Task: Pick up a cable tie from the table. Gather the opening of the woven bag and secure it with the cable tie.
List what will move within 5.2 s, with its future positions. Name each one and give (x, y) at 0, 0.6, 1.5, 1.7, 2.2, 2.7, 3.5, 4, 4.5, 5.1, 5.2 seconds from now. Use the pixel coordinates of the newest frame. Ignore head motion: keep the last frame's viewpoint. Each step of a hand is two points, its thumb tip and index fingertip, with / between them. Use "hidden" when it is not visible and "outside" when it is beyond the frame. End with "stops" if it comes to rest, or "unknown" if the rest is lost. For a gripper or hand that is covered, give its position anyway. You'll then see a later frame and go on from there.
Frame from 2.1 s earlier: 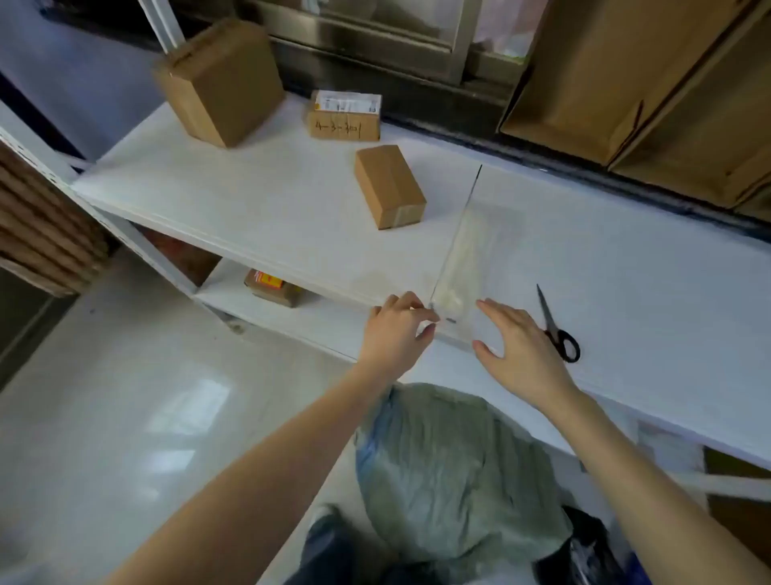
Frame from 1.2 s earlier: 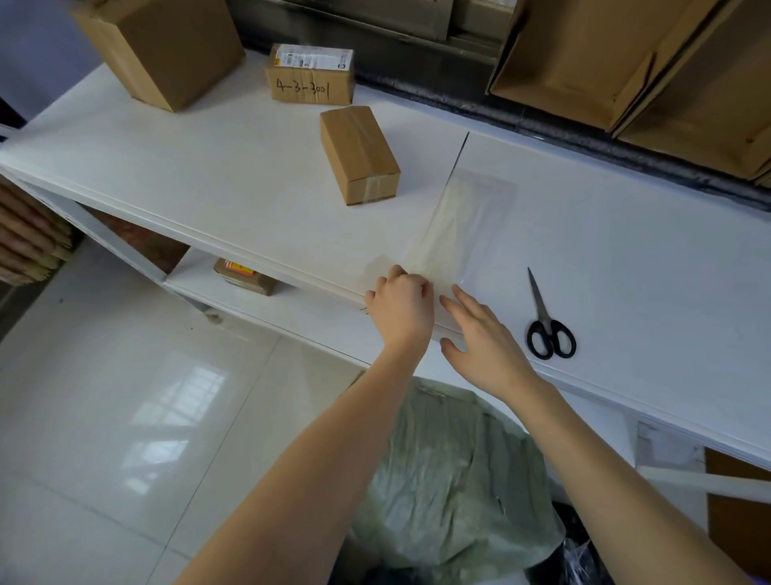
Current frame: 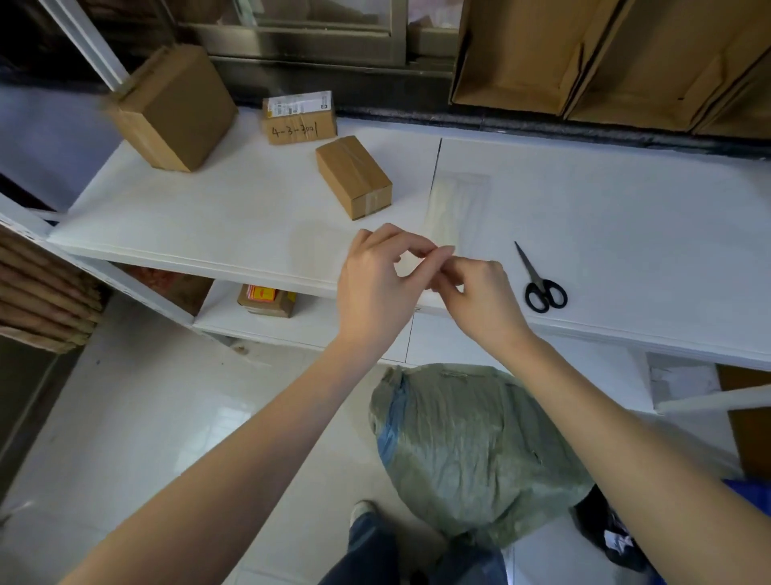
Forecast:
white cable tie: hidden (504, 359) (522, 370) (539, 383) (633, 503) (590, 559) (544, 454) hidden hidden (562, 452) (565, 453)
green woven bag: (476, 449) (476, 449) (476, 449) (476, 449) (476, 449) (476, 449) (476, 449) (485, 501) (483, 498) (490, 502) (493, 506)
left hand: (444, 243)/(437, 253) (500, 366)/(504, 372) (511, 371)/(517, 379) (527, 384)/(531, 390) (610, 488)/(621, 509) (566, 543)/(576, 538) (508, 450)/(508, 426) (519, 463)/(518, 426) (525, 459)/(518, 424) (524, 440)/(512, 413) (525, 441)/(514, 413)
right hand: (430, 265)/(427, 282) (512, 327)/(501, 334) (527, 361)/(517, 367) (546, 374)/(536, 382) (649, 499)/(634, 515) (622, 577)/(609, 582) (540, 447)/(534, 453) (557, 450)/(587, 445) (561, 447)/(572, 443) (520, 455)/(550, 454) (517, 458)/(549, 447)

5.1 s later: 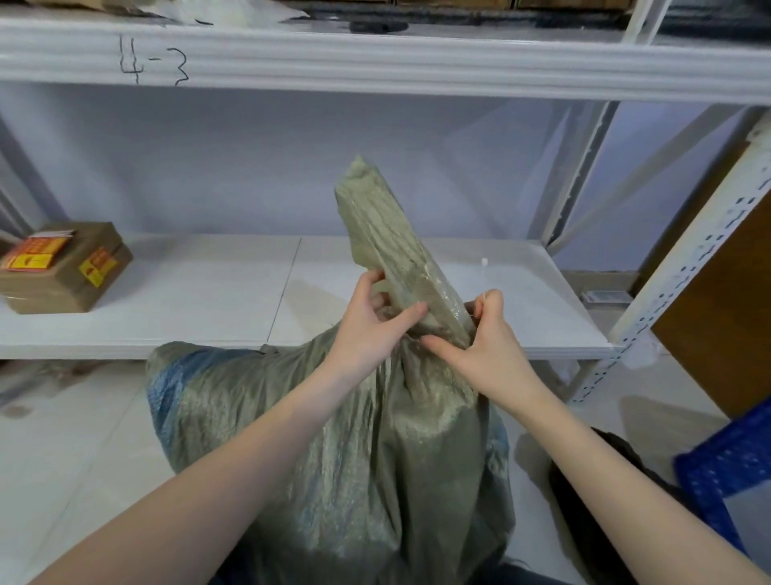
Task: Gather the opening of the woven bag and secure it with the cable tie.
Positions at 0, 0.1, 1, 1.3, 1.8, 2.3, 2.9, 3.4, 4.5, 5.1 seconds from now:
white cable tie: (484, 296) (489, 296) hidden hidden hidden hidden hidden hidden (475, 305) (505, 277)
green woven bag: (373, 428) (379, 431) (367, 421) (377, 410) (379, 410) (380, 396) (387, 404) (385, 410) (385, 422) (382, 421)
left hand: (422, 307)/(395, 275) (421, 301)/(393, 258) (359, 280)/(353, 303) (371, 280)/(377, 265) (361, 271)/(382, 229) (302, 252)/(304, 291) (377, 254)/(402, 254) (376, 289)/(413, 256) (427, 325)/(419, 299) (412, 292)/(403, 280)
right hand: (420, 333)/(468, 315) (413, 331)/(467, 313) (403, 302)/(401, 280) (403, 309)/(398, 275) (366, 300)/(383, 271) (417, 295)/(423, 262) (394, 293)/(389, 272) (380, 287)/(377, 267) (461, 254)/(455, 280) (529, 237)/(498, 252)

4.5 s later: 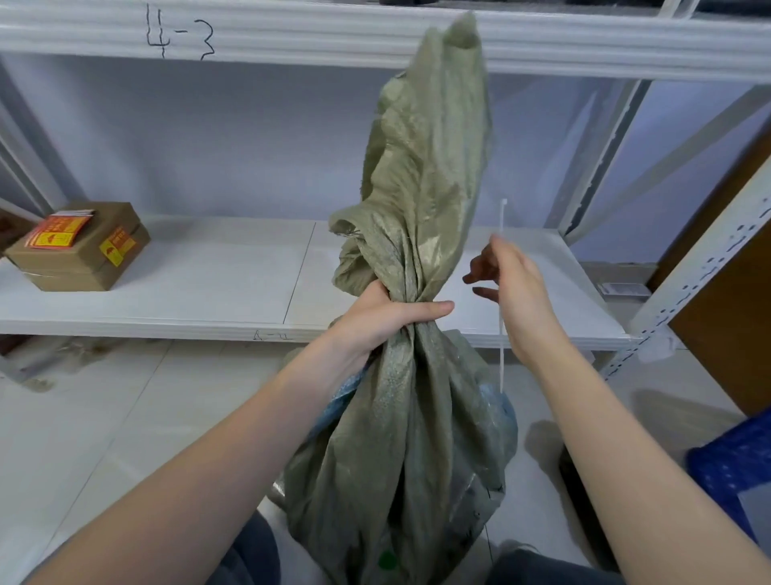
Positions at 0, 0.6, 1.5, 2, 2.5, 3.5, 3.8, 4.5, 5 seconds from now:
white cable tie: (501, 289) (534, 261) (437, 283) (432, 282) (421, 288) (397, 292) (409, 289) (408, 281) (422, 287)
green woven bag: (404, 404) (402, 403) (399, 411) (395, 413) (394, 413) (391, 406) (396, 409) (389, 411) (392, 418)
left hand: (452, 308)/(443, 282) (437, 274)/(428, 262) (423, 274)/(438, 264) (417, 276)/(427, 280) (415, 283)/(392, 275) (404, 302)/(394, 291) (386, 270)/(385, 288) (425, 298)/(408, 287) (410, 276)/(415, 282)
right hand: (488, 237)/(482, 263) (560, 220)/(527, 236) (439, 276)/(425, 275) (445, 272)/(429, 279) (421, 284)/(414, 290) (391, 293)/(377, 277) (407, 292)/(398, 282) (414, 291)/(398, 300) (424, 290)/(402, 290)

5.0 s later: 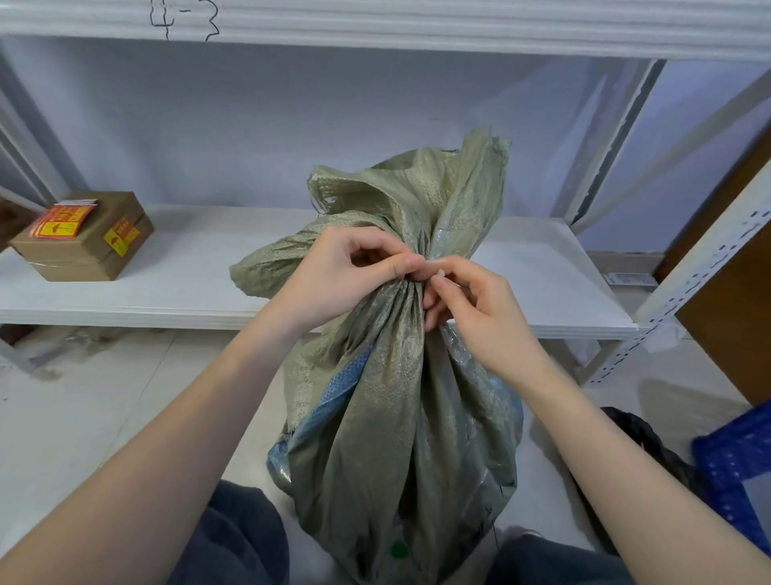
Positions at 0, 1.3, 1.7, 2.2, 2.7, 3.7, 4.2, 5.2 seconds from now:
left hand: (422, 262)/(427, 267) (427, 281)/(433, 262) (431, 283)/(434, 276) (427, 285)/(427, 283) (414, 287)/(420, 279) (415, 286)/(416, 285) (421, 286)/(424, 282) (421, 288)/(418, 287)
right hand: (435, 276)/(412, 276) (440, 275)/(426, 251) (436, 276)/(425, 248) (445, 279)/(436, 248) (423, 275)/(444, 286) (435, 271)/(441, 302) (424, 274)/(440, 305) (451, 266)/(444, 292)

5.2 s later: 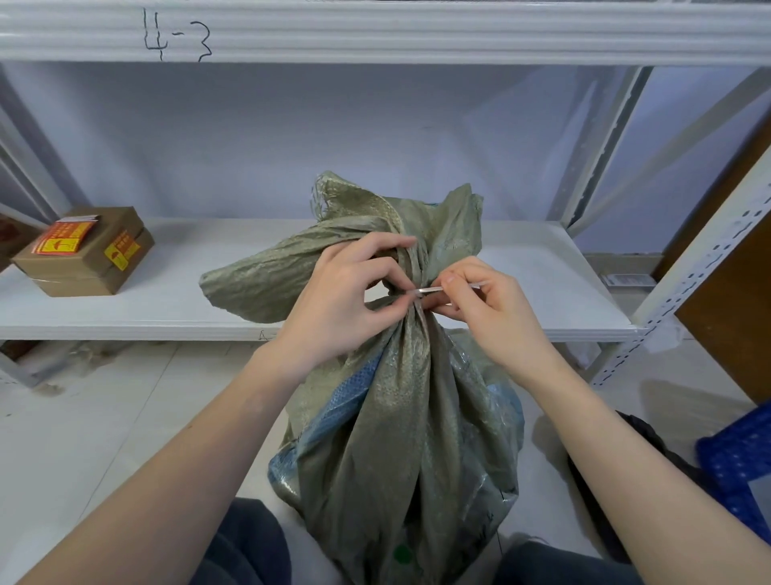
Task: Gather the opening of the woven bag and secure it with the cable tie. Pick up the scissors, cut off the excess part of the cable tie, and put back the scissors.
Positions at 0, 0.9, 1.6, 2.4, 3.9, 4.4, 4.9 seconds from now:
white cable tie: (431, 289) (448, 290) (434, 287) (430, 286) (447, 298) stops
green woven bag: (400, 410) (397, 413) (399, 411) (398, 413) (395, 426) stops
left hand: (413, 296)/(410, 295) (415, 297)/(410, 299) (411, 293)/(406, 292) (413, 295)/(411, 291) (397, 3)/outside outside outside
right hand: (442, 274)/(435, 300) (424, 287)/(433, 321) (447, 274)/(440, 308) (432, 271)/(433, 299) (435, 4)/outside outside outside

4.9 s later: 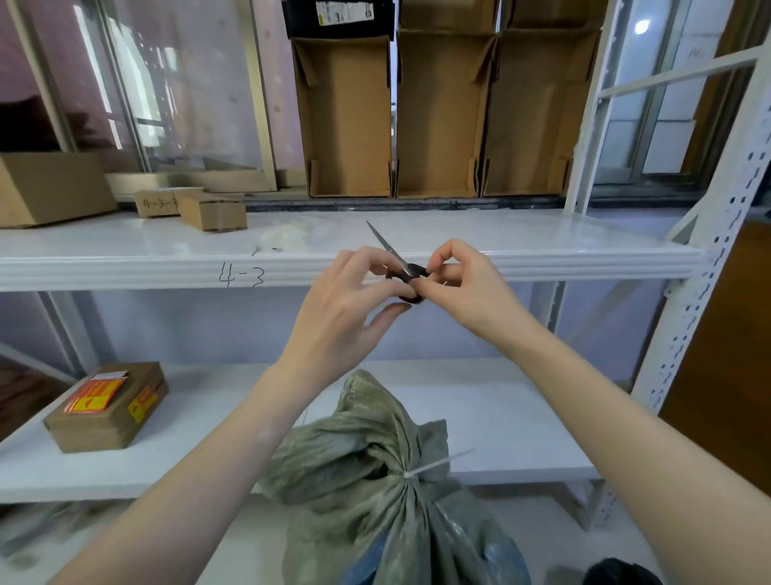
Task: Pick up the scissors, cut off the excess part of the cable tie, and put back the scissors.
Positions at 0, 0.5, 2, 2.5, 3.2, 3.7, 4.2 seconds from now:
white cable tie: (428, 467) (428, 467) (428, 467) (399, 470) (383, 455) (394, 447) (397, 447)
black-handled scissors: (406, 270) (413, 357) (437, 480) (443, 477) (445, 495) (432, 489) (428, 493)
left hand: (404, 298)/(408, 284) (431, 374)/(433, 341) (383, 442)/(390, 430) (401, 474)/(406, 456) (394, 437)/(384, 439) (406, 438)/(395, 448) (408, 439)/(398, 450)
right hand: (412, 281)/(430, 273) (419, 387)/(424, 372) (425, 512)/(449, 493) (430, 510)/(454, 492) (436, 527)/(466, 511) (424, 512)/(457, 502) (410, 521)/(449, 506)

